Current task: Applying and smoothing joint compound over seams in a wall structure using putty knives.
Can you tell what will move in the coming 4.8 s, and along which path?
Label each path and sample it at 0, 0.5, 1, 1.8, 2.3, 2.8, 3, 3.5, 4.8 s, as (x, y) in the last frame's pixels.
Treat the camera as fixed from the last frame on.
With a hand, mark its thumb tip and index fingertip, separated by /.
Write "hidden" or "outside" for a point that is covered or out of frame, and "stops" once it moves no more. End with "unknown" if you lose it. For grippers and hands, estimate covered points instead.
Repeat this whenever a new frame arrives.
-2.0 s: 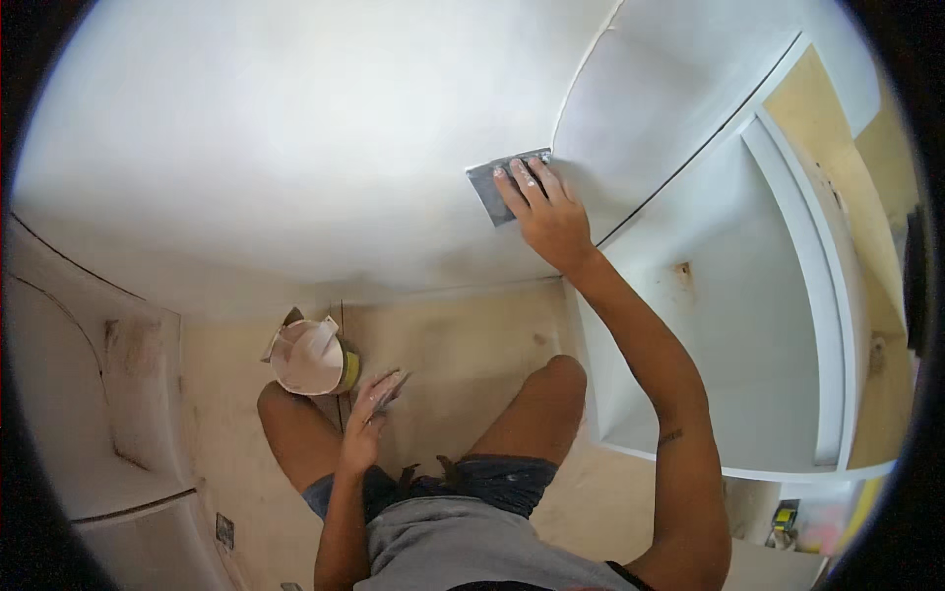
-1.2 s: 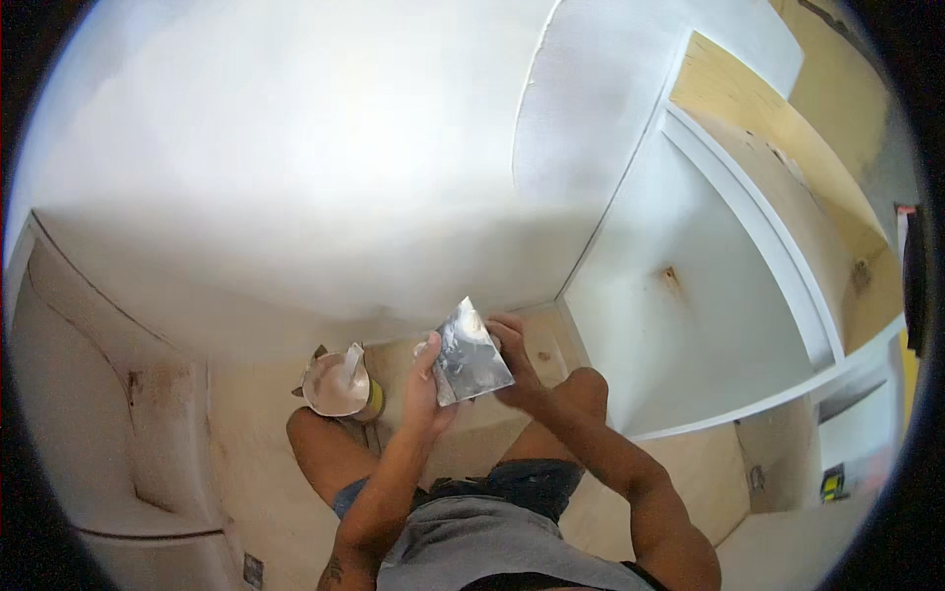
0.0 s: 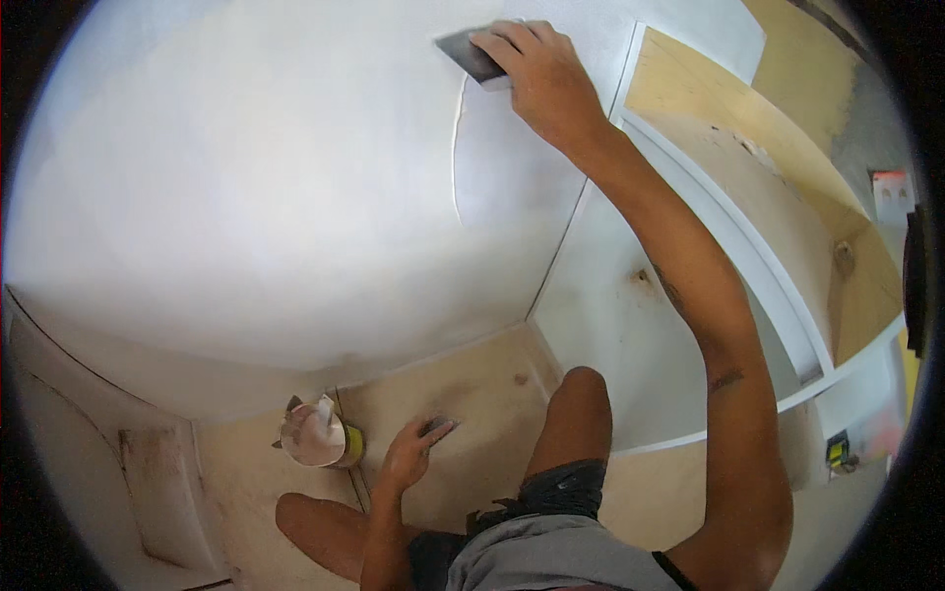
dark steel putty blade: (478, 56) (470, 115) (475, 252) (528, 330) (573, 221) (529, 46) (573, 12) (498, 171) (509, 320)
shiny steel putty blade: (437, 430) (460, 426) (451, 422) (470, 358) (440, 386) (445, 394) (442, 402) (448, 391) (435, 322)
left hand: (422, 443)/(451, 424) (445, 445)/(470, 419) (444, 440)/(463, 407) (434, 372)/(430, 349) (413, 422)/(462, 385) (419, 414)/(461, 391) (420, 421)/(458, 398) (422, 414)/(469, 386) (430, 336)/(419, 301)
right hand: (512, 57)/(481, 31) (488, 128)/(462, 99) (485, 265)/(469, 247) (517, 355)/(516, 337) (585, 227)/(570, 213) (549, 59)/(526, 30) (592, 30)/outside (509, 189)/(488, 161) (521, 319)/(509, 314)

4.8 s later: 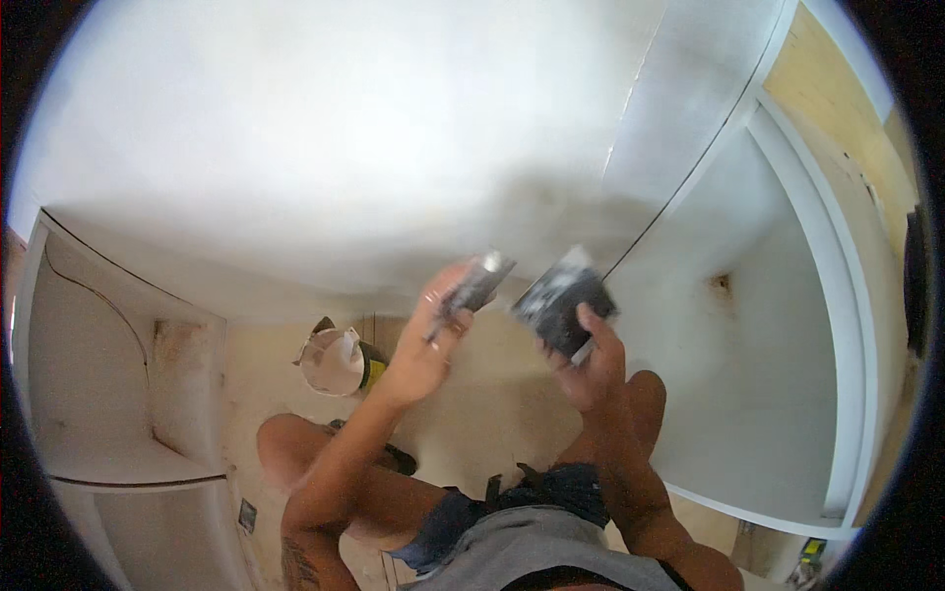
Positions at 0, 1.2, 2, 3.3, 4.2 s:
dark steel putty blade: (564, 304) outside (599, 204) (695, 181) outside
shiny steel putty blade: (471, 293) (497, 353) (499, 341) (484, 359) (498, 367)
left hand: (460, 309)/(459, 263) (455, 378)/(515, 351) (497, 370)/(531, 323) (444, 376)/(514, 358) (457, 394)/(521, 358)
right hand: (578, 309)/(566, 297) outside (603, 223)/(596, 198) (703, 216)/(692, 185) outside

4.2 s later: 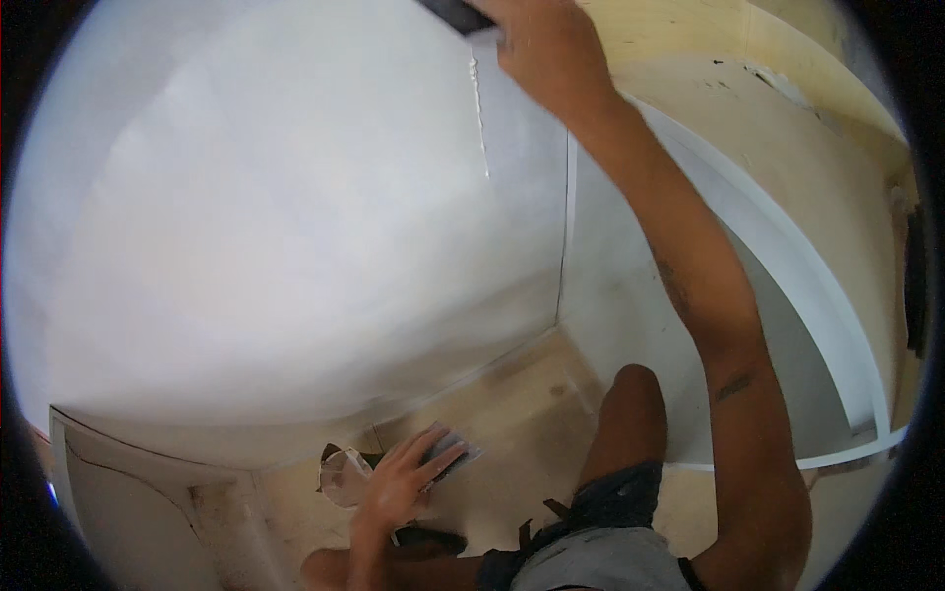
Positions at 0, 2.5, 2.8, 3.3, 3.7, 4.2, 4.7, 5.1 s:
dark steel putty blade: (461, 15) (586, 355) (563, 372) (544, 356) outside (485, 0) (520, 183) (503, 368)
shiny steel putty blade: (447, 457) (466, 450) (408, 410) (450, 429) (486, 450) (487, 455) (477, 418) (467, 427)
left hand: (425, 485)/(461, 445) (415, 437)/(450, 431) (367, 421)/(387, 402) (442, 459)/(473, 419) (489, 472)/(503, 434) (491, 470)/(506, 434) (453, 426)/(469, 416) (402, 412)/(437, 400)
right hand: (493, 14)/outside (566, 379)/(574, 390) (539, 414)/(550, 387) (560, 369)/(544, 372) (542, 3)/outside (525, 20)/outside (542, 214)/(517, 173) (514, 404)/(484, 380)

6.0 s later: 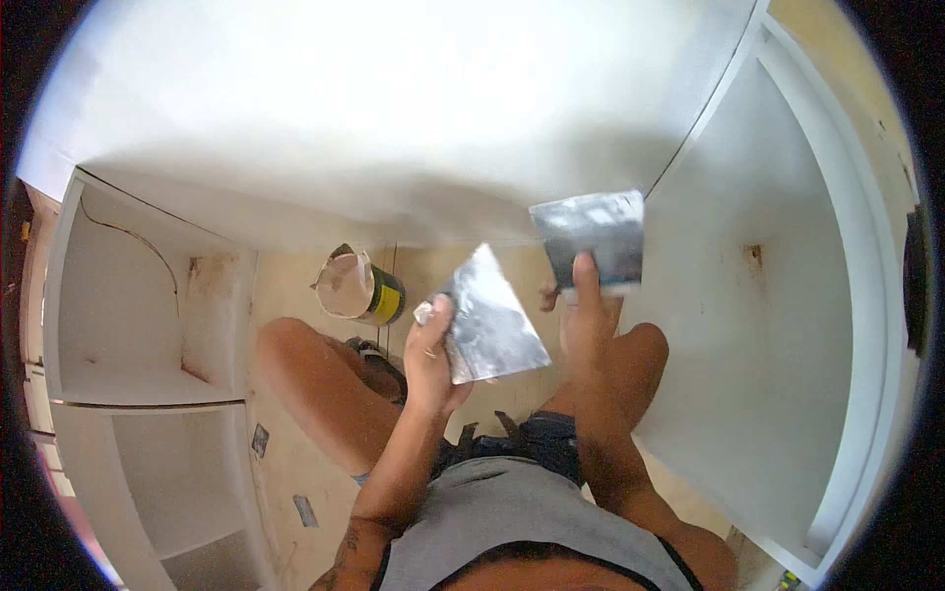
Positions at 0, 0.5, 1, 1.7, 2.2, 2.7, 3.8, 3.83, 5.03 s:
dark steel putty blade: (591, 242) (541, 283) (468, 354) (423, 322) (374, 344) (338, 310) (361, 289) (365, 288) (305, 292)
shiny steel putty blade: (490, 321) (476, 316) (418, 325) (379, 341) (351, 349) (325, 305) (344, 354) (345, 353) (294, 282)
left hand: (438, 293)/(468, 285) (432, 296)/(468, 295) (395, 312)/(407, 303) (382, 345)/(391, 321) (327, 329)/(353, 323) (320, 314)/(330, 306) (328, 355)/(341, 357) (329, 355)/(342, 357) (273, 275)/(288, 271)
right hand: (572, 259)/(563, 250) (536, 298)/(522, 301) (476, 354)/(468, 342) (421, 332)/(428, 321) (394, 362)/(383, 330) (350, 338)/(333, 300) (367, 289)/(374, 285) (371, 290)/(377, 288) (307, 297)/(304, 287)

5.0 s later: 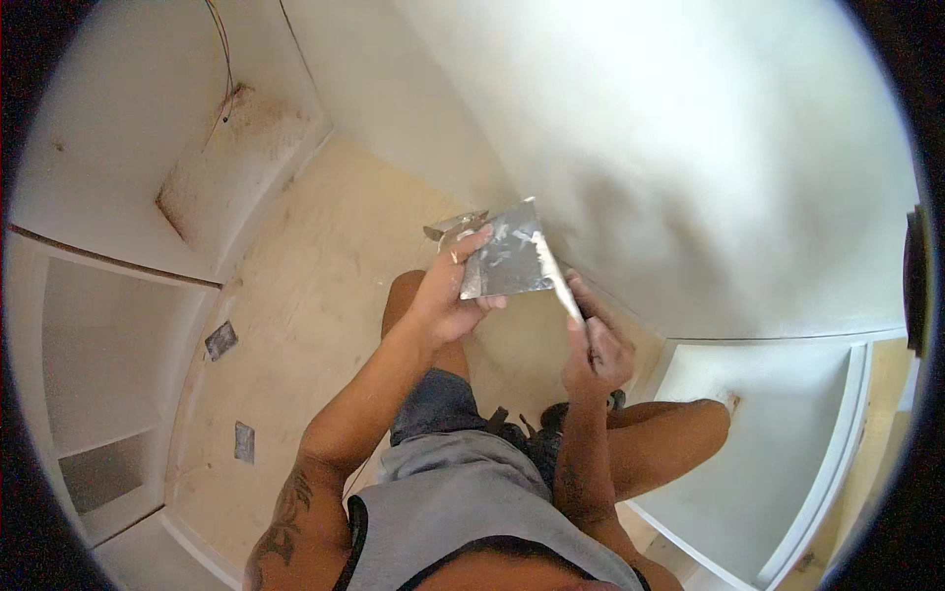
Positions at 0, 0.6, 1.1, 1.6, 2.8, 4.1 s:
dark steel putty blade: (570, 304) (593, 312) (616, 320) (612, 414) (716, 362) (876, 322)
shiny steel putty blade: (505, 256) (546, 268) (541, 267) (564, 292) (621, 307) (532, 337)
left hand: (479, 227)/(497, 233) (516, 232)/(537, 237) (512, 232)/(529, 237) (541, 259)/(557, 256) (589, 326)/(637, 323) (520, 356)/(528, 332)
right hand: (570, 312)/(572, 298) (580, 298)/(587, 264) (600, 347)/(624, 309) (640, 378)/(621, 356) (716, 392)/(704, 384) (860, 344)/(884, 332)

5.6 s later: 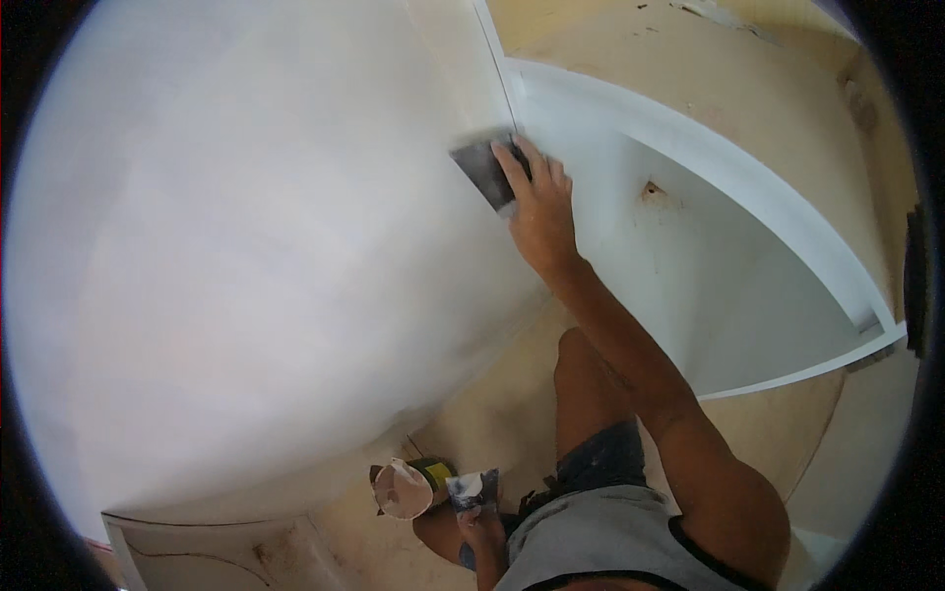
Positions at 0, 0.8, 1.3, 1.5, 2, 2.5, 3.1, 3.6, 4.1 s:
dark steel putty blade: (490, 170) (474, 67) (504, 161) (519, 203) (471, 37) (471, 94) (504, 178) (518, 312) (550, 195)
shiny steel putty blade: (472, 492) (477, 488) (476, 489) (477, 483) (478, 488) (480, 484) (479, 485) (461, 424) (378, 428)
left hand: (476, 511)/(468, 491) (480, 507)/(478, 488) (479, 507)/(472, 485) (482, 503)/(474, 480) (479, 507)/(472, 481) (482, 503)/(475, 477) (480, 506)/(474, 481) (410, 420)/(439, 400) (341, 466)/(356, 398)
right hand: (518, 198)/(501, 146) (502, 96)/(489, 40) (520, 191)/(513, 137) (536, 228)/(528, 181) (500, 65)/(496, 7) (491, 117)/(489, 65) (516, 200)/(516, 154) (529, 349)/(492, 300) (541, 214)/(515, 156)

